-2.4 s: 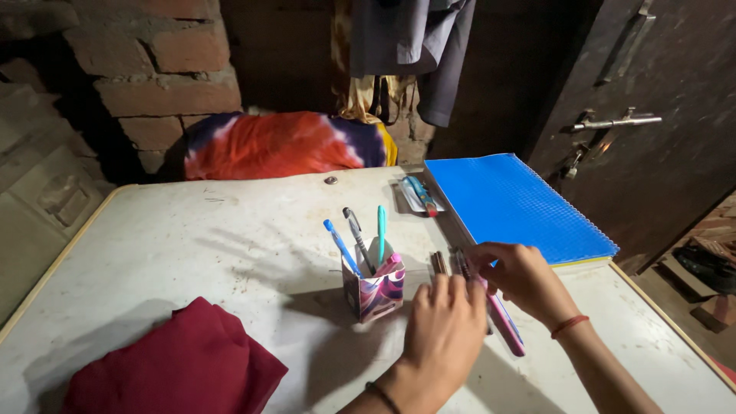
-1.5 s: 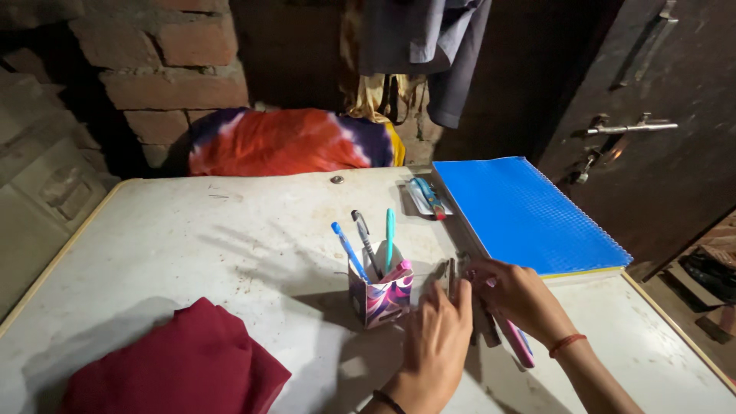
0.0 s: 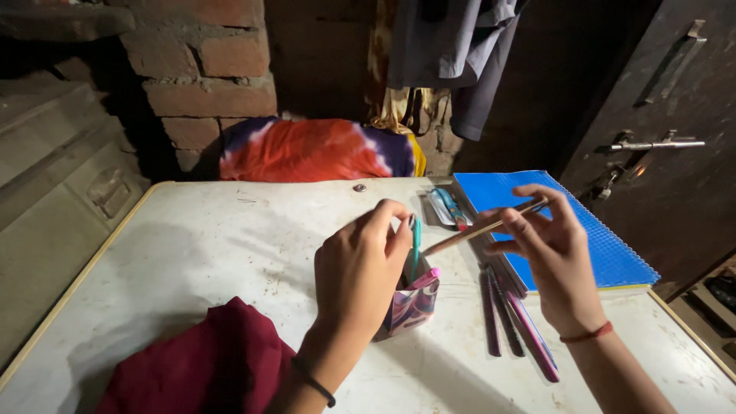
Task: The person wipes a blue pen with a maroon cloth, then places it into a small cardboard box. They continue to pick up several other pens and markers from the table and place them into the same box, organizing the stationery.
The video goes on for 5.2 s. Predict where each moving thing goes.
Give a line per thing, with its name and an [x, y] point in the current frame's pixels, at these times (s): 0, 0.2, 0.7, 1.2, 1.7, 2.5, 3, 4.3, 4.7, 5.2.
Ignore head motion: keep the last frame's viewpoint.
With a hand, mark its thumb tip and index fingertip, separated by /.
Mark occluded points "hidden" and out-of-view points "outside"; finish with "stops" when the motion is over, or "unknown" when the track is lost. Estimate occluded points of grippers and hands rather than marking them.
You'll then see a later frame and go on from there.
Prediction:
pair of brown pens: [483, 228] [464, 242] [439, 260] [429, 274] [429, 276] [440, 265] stops
mauve pen with dark cap: [491, 310] [491, 310] [491, 310] [491, 310] [491, 310] [491, 310] [491, 310] [491, 310] [479, 287] [486, 292]
black and silver pen: [507, 316] [507, 316] [507, 316] [507, 316] [507, 316] [507, 316] [507, 316] [507, 316] [501, 308] [493, 297]
long pink pen: [531, 334] [531, 334] [531, 334] [531, 334] [531, 334] [531, 334] [531, 334] [525, 328] [510, 325] [500, 326]
left hand: [407, 222]/[403, 215] [407, 251]/[404, 248] [407, 282]/[408, 274] [402, 284]/[401, 282] [407, 281]/[397, 288] [404, 277]/[401, 288] [433, 250]/[426, 251] [490, 349]/[486, 312] [487, 351]/[489, 306] [500, 338]/[483, 301]
right hand: [513, 214]/[514, 195] [488, 226]/[488, 209] [448, 248]/[445, 240] [432, 272]/[436, 266] [436, 266]/[434, 261] [481, 251]/[472, 238] [530, 278]/[527, 261] [505, 318]/[510, 306] [495, 329]/[492, 298] [496, 338]/[492, 285]

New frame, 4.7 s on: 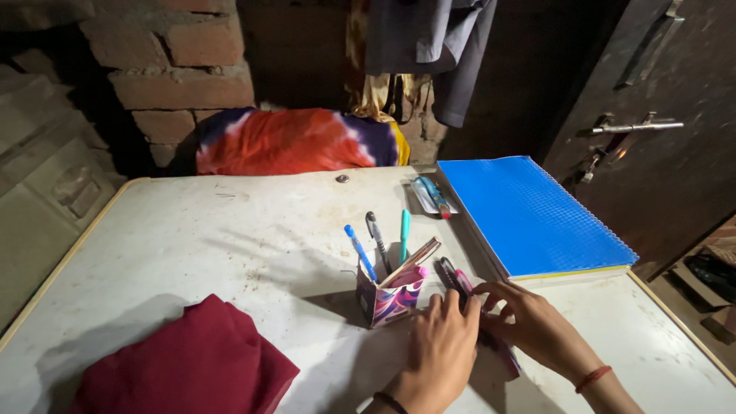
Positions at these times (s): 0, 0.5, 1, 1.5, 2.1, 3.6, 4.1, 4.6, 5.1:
mauve pen with dark cap: [453, 283] [459, 289] [455, 285] [456, 277] [375, 214] [348, 267] [351, 269] [350, 263] [357, 262]
black and silver pen: [476, 302] [466, 294] [467, 297] [468, 285] [461, 283] [477, 273] [471, 275] [469, 273] [473, 258]
long pink pen: [488, 320] [478, 321] [482, 321] [501, 334] [498, 326] [492, 307] [488, 307] [485, 306] [486, 292]
left hand: [471, 341]/[472, 296] [483, 329]/[466, 292] [478, 318]/[455, 285] [473, 311]/[463, 294] [419, 249]/[409, 229] [372, 270]/[371, 254] [367, 269]/[363, 253] [361, 265]/[341, 234] [370, 265]/[349, 238]
right hand: [478, 319]/[475, 289] [480, 328]/[475, 275] [483, 321]/[476, 286] [485, 320]/[477, 286] [485, 315]/[478, 285] [496, 290]/[489, 275] [491, 292]/[485, 275] [490, 295]/[481, 275] [494, 291]/[489, 258]

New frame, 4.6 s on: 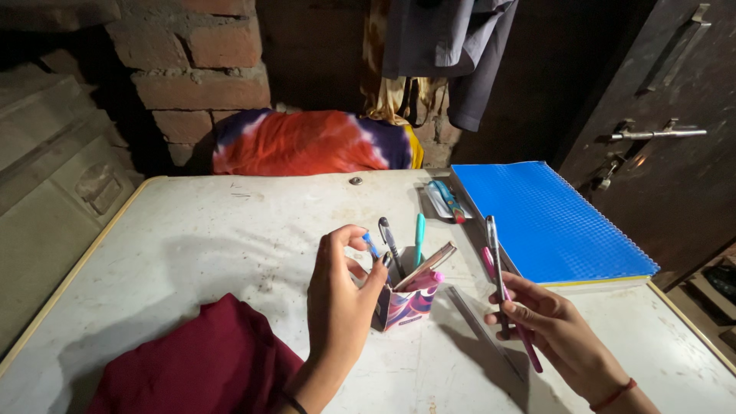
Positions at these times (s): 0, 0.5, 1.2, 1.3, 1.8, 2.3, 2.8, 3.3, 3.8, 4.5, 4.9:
black and silver pen: [498, 276] [506, 261] [455, 218] [446, 216] [365, 168] [411, 216] [431, 216] [426, 229] [423, 239] [432, 253] hidden
long pink pen: [513, 310] [517, 296] [474, 241] [471, 213] [517, 177] [489, 219] [480, 264] [487, 264] [482, 268] [481, 271] [477, 274]
left hand: [381, 265]/[362, 233] [391, 266]/[371, 238] [462, 216]/[449, 216] [447, 203]/[439, 205] [367, 153]/[358, 159] [416, 197]/[412, 183] [429, 229]/[425, 210] [426, 239]/[426, 212] [423, 251]/[426, 222] [431, 248]/[432, 242] [437, 248]/[445, 232]
right hand: [509, 300]/[499, 279] [514, 296]/[509, 263] [485, 275]/[479, 235] [487, 258]/[481, 220] [507, 205]/[511, 174] [501, 215]/[486, 207] [491, 262]/[485, 252] [501, 260]/[495, 254] [493, 267]/[489, 257] [489, 272]/[492, 254] [481, 283]/[518, 231]

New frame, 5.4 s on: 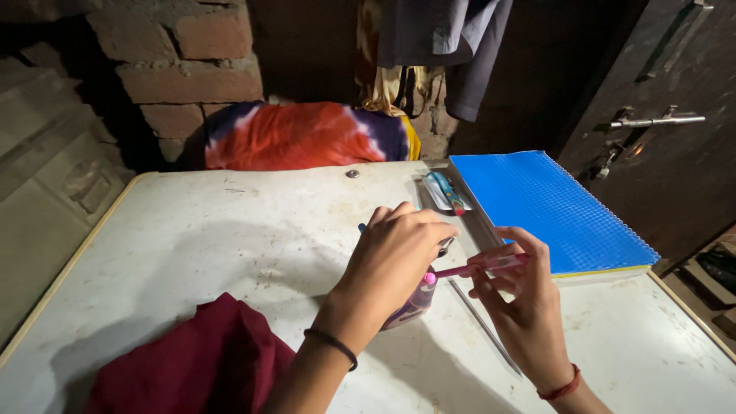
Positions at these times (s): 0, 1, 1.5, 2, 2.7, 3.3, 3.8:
pair of brown pens: [443, 245] [423, 244] [412, 243] [415, 246] [419, 250] hidden hidden
black and silver pen: hidden hidden hidden hidden [443, 240] [426, 237] [416, 240]
long pink pen: [471, 268] [475, 270] [450, 276] [450, 274] [455, 270] stops
left hand: [432, 245]/[453, 229] [428, 232]/[448, 225] [407, 241]/[415, 235] [412, 249]/[424, 241] [415, 249]/[421, 239] [411, 244]/[421, 232] [409, 242]/[420, 227]
right hand: [474, 277]/[501, 230] [468, 276]/[494, 238] [454, 286]/[461, 263] [452, 271]/[443, 247] [449, 226]/[437, 200] [438, 223]/[425, 202] [428, 221]/[417, 207]

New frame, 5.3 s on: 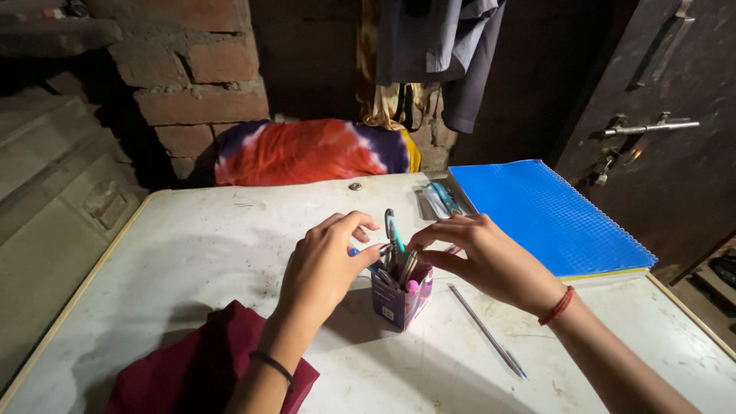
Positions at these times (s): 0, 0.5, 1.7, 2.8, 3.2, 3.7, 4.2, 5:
pair of brown pens: [407, 269] [408, 259] [396, 252] stops
black and silver pen: [391, 239] [396, 247] [431, 269] stops
clear ballpoint pen: [488, 331] [488, 331] [488, 331] [488, 331] [483, 329] [497, 311] [515, 217] [434, 267]
blue pen: [366, 260] [389, 258] [422, 232] stops
left hand: [376, 252]/[370, 231] [396, 231]/[393, 222] [394, 302]/[366, 219] [431, 269]/[397, 202] [422, 290]/[386, 217] [418, 307]/[388, 226] [420, 311]/[391, 224] [414, 311]/[388, 228]
right hand: [419, 262]/[409, 246] [421, 251]/[411, 232] [478, 203]/[444, 192] [463, 243]/[451, 229] [470, 328]/[466, 292] [483, 310]/[473, 274] [522, 231]/[520, 215] [459, 253]/[461, 212]

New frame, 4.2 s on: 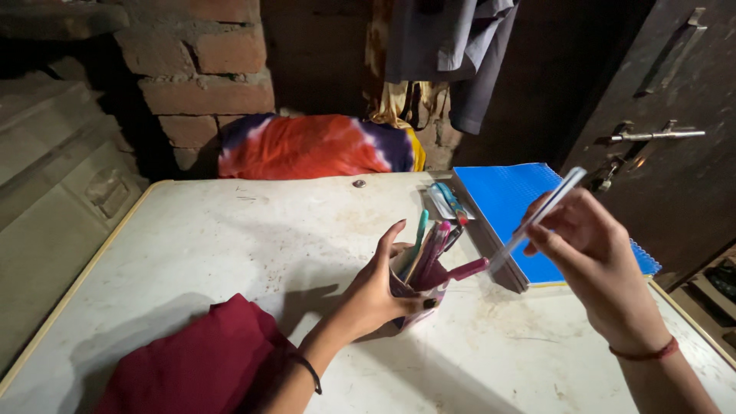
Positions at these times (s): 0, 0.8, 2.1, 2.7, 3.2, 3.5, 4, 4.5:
clear ballpoint pen: [536, 220] [452, 268] stops
blue pen: [437, 231] [437, 231] [448, 246] [423, 231] [423, 240] [421, 231] [417, 236] [412, 229]
teal pen: [419, 238] [419, 238] [419, 238] [419, 238] [419, 238] [392, 248] hidden hidden
pink marker: [436, 250] [436, 250] [436, 250] [436, 250] [436, 250] [408, 262] [398, 272] [398, 272]
left hand: [429, 310]/[401, 222] [422, 310]/[397, 226] [424, 306]/[398, 220] [414, 306]/[393, 223] [416, 309]/[404, 225] [424, 281]/[403, 211] [416, 235]/[414, 202] [414, 231]/[413, 212]
right hand: [536, 234]/[535, 217] [470, 253]/[473, 211] [460, 227]/[452, 202] [423, 234]/[413, 199] [431, 226]/[415, 208] [426, 228]/[420, 208] [432, 228]/[424, 201] [436, 233]/[426, 209]

